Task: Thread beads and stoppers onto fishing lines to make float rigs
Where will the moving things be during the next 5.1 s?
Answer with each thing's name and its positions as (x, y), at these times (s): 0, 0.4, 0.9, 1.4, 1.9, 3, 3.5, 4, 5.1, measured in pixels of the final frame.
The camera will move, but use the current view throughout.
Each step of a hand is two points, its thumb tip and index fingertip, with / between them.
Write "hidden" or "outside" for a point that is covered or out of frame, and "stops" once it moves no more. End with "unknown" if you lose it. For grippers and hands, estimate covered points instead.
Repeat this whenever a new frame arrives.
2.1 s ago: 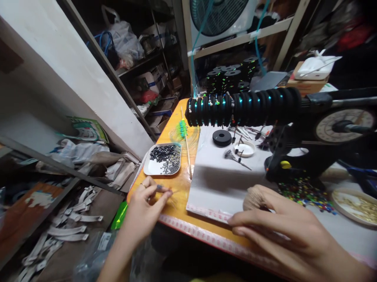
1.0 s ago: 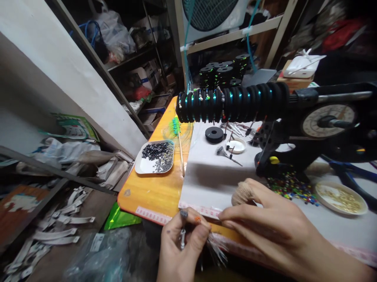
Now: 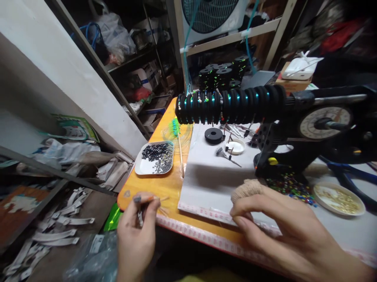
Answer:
wire bundle with orange stoppers: (160, 204) (149, 197) stops
white-stemmed bundle of gray stoppers: (138, 208) (122, 191) (216, 218) (201, 214) (204, 226) hidden hidden (203, 225) (219, 228)
left hand: (156, 198)/(156, 202) (142, 191)/(134, 184) (214, 219)/(223, 229) (209, 218)/(210, 231) (204, 223)/(209, 236) unknown
right hand: (239, 217)/(238, 222) (234, 213)/(225, 219) (228, 213)/(225, 222) (231, 223)/(225, 229) (228, 227)/(224, 236) (242, 218)/(231, 220) (233, 256)/(218, 261) (237, 224)/(230, 232) (237, 203)/(238, 218)

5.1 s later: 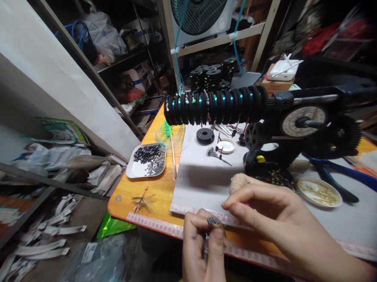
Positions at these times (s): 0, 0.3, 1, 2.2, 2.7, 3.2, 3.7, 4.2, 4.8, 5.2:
white-stemmed bundle of gray stoppers: (209, 229) (213, 229) (200, 225) hidden (129, 166) (147, 157) (152, 199) (189, 214) (192, 214) (195, 214)
fishing line with stoppers: hidden hidden hidden hidden hidden hidden (245, 160) (219, 222) (221, 219) (219, 218)
left hand: (211, 224)/(211, 237) (214, 223)/(216, 235) (199, 222)/(204, 229) unknown
right hand: (225, 203)/(226, 218) (226, 204)/(227, 219) (225, 226)/(214, 231) (221, 243)/(208, 242) unknown

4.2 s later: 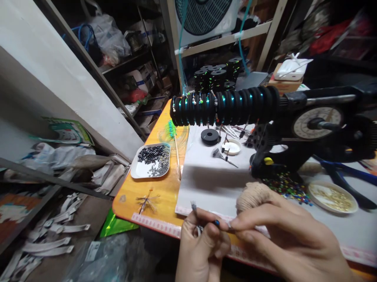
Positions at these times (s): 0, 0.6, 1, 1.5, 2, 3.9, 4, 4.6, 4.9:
white-stemmed bundle of gray stoppers: (196, 217) (199, 217) (203, 217) (205, 218) (197, 221) hidden hidden (204, 237) (202, 236)
fishing line with stoppers: (228, 226) (230, 223) (228, 222) (228, 224) (248, 192) hidden hidden (222, 225) (216, 224)
left hand: (214, 224)/(210, 221) (210, 217)/(213, 214) (216, 221)/(217, 218) (218, 226)/(220, 221) (217, 226)/(216, 228) unknown
right hand: (240, 229)/(234, 232) (240, 223)/(235, 224) (237, 221)/(231, 223) (238, 226)/(230, 226) (236, 246)/(215, 223) (231, 249)/(219, 258) (233, 236)/(224, 247) (233, 226)/(227, 233) (230, 226)/(225, 234)

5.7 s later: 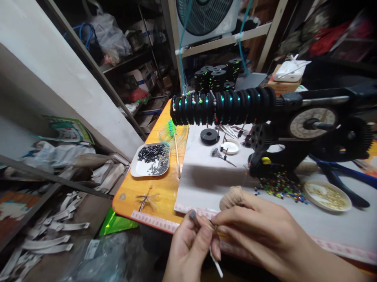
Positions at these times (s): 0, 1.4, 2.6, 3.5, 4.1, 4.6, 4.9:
white-stemmed bundle of gray stoppers: (203, 237) (194, 216) (178, 240) (117, 186) (126, 187) (136, 188) (136, 188)
winder spindle with black line spools: (223, 107) (223, 107) (223, 107) (223, 107) (223, 107) (223, 107) (203, 112)
left hand: (211, 225)/(211, 237) (204, 206)/(210, 201) (189, 234)/(195, 228) (115, 192)/(121, 185) (125, 188)/(126, 178) unknown
right hand: (224, 228)/(215, 232) (238, 206)/(233, 213) (226, 224)/(216, 228) (227, 216)/(211, 209) outside/(274, 262) (354, 118)/(350, 106) (308, 131)/(303, 122)

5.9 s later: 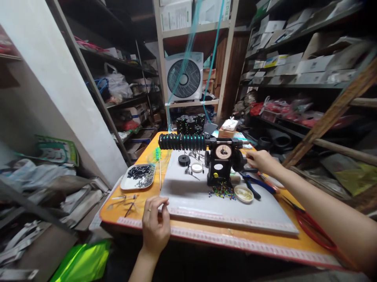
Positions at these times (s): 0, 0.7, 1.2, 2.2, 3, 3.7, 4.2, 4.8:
fishing line with stoppers: hidden hidden hidden hidden (187, 199) (195, 195) (200, 193) (199, 192)
left hand: (163, 206)/(168, 201) (171, 203)/(178, 198) (179, 199)/(184, 195) (205, 166)/(207, 166) unknown
right hand: (241, 159)/(240, 154) (239, 130)/(237, 125) (184, 142)/(184, 138) (185, 143)/(185, 137) (186, 232)/(168, 237) unknown

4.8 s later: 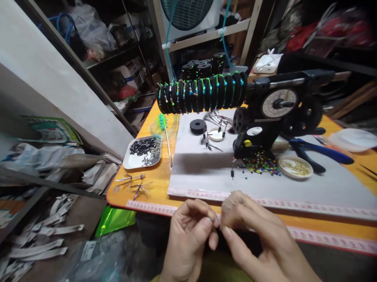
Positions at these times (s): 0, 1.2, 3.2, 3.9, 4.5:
fishing line with stoppers: (233, 174) (232, 175) (241, 172) (236, 179) (221, 173)
small metal rig fitting: (217, 222) (217, 229) (274, 206) (244, 237) hidden
left hand: (212, 218)/(210, 216) (214, 227)/(200, 213) (243, 227)/(228, 211) (249, 252)/(227, 222) (231, 242)/(213, 219)
right hand: (225, 226)/(230, 246) (225, 228)/(225, 244) (276, 207)/(279, 209) (247, 237)/(240, 221) unknown

